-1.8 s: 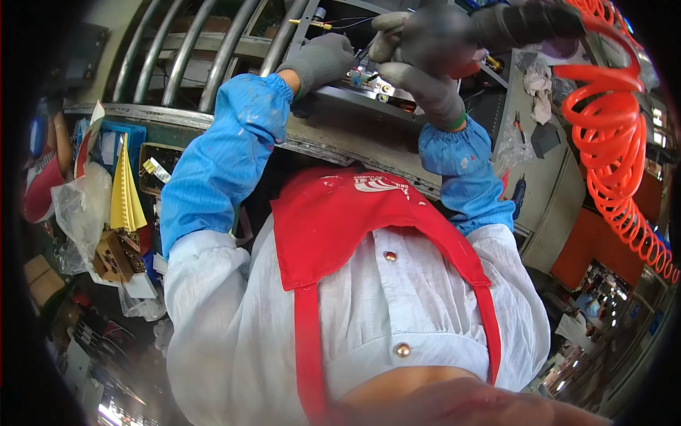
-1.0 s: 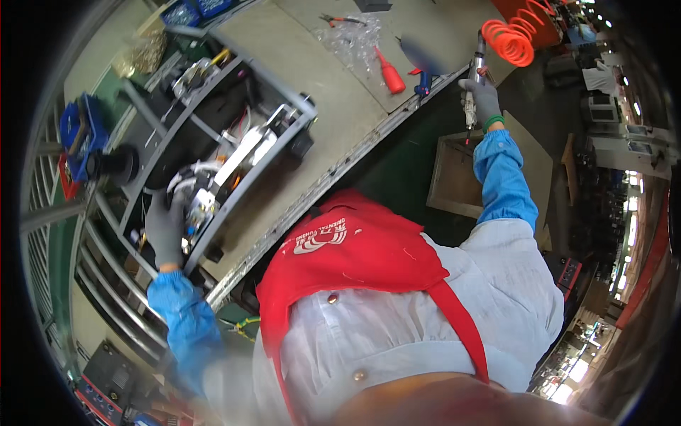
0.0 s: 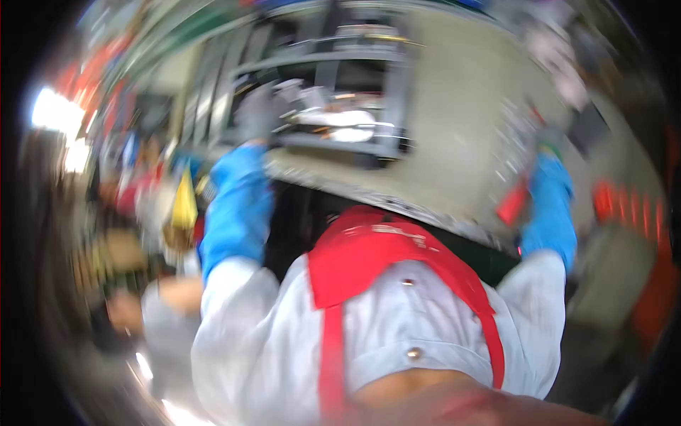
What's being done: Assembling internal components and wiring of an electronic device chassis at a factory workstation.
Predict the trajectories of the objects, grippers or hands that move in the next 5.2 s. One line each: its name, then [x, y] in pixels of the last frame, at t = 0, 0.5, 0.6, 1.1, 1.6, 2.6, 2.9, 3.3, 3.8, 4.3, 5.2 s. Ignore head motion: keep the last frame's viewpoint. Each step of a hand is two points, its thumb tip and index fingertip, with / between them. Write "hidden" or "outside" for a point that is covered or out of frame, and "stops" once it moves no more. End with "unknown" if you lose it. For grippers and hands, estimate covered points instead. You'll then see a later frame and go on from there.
orange and black cutting pliers: [536, 115] [501, 107] [489, 105] [370, 98] [373, 135] [359, 79] [326, 89] [292, 80] [288, 75] [488, 115] [490, 162]
left hand: [282, 96]/[270, 92] [290, 116]/[284, 108] [304, 101]/[304, 93] [365, 143]/[389, 148] [324, 83]/[333, 74] [330, 92]/[340, 79] [276, 82]/[286, 83] [274, 79]/[283, 81] [275, 80]/[282, 83] [181, 106]/[181, 102] [297, 106]/[314, 89]
right hand: [532, 113]/[539, 116] [522, 61]/[528, 59] [518, 55]/[522, 51] [402, 121]/[411, 109] [376, 183]/[409, 137] [386, 100]/[375, 65] [341, 117]/[346, 78] [302, 100]/[315, 70] [298, 89]/[306, 76] [470, 138]/[480, 129] [474, 165]/[501, 166]

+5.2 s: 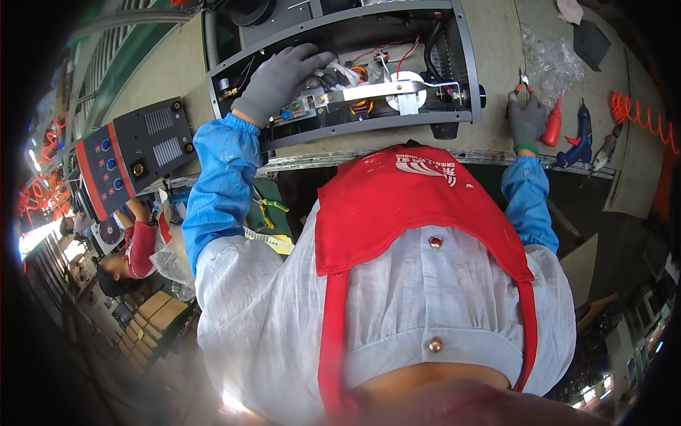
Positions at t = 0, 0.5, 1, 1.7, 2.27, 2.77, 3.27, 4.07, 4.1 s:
red glue squeeze bottle: [552, 126] [552, 126] [563, 113] [586, 139] [483, 130] [477, 126] [325, 104] [333, 111] [343, 106]
left hand: [314, 81]/[330, 54] [313, 77]/[329, 55] [299, 80]/[298, 58] [280, 102]/[277, 91] [289, 110]/[285, 97] [261, 114]/[257, 101] [238, 116]/[229, 107] stops
right hand: [510, 95]/[532, 90] [443, 101]/[464, 65] [547, 109]/[560, 109] [591, 164]/[612, 143] [483, 144]/[504, 117] [478, 137]/[500, 107] [352, 102]/[367, 66] [362, 111]/[373, 77] [375, 104]/[389, 71]

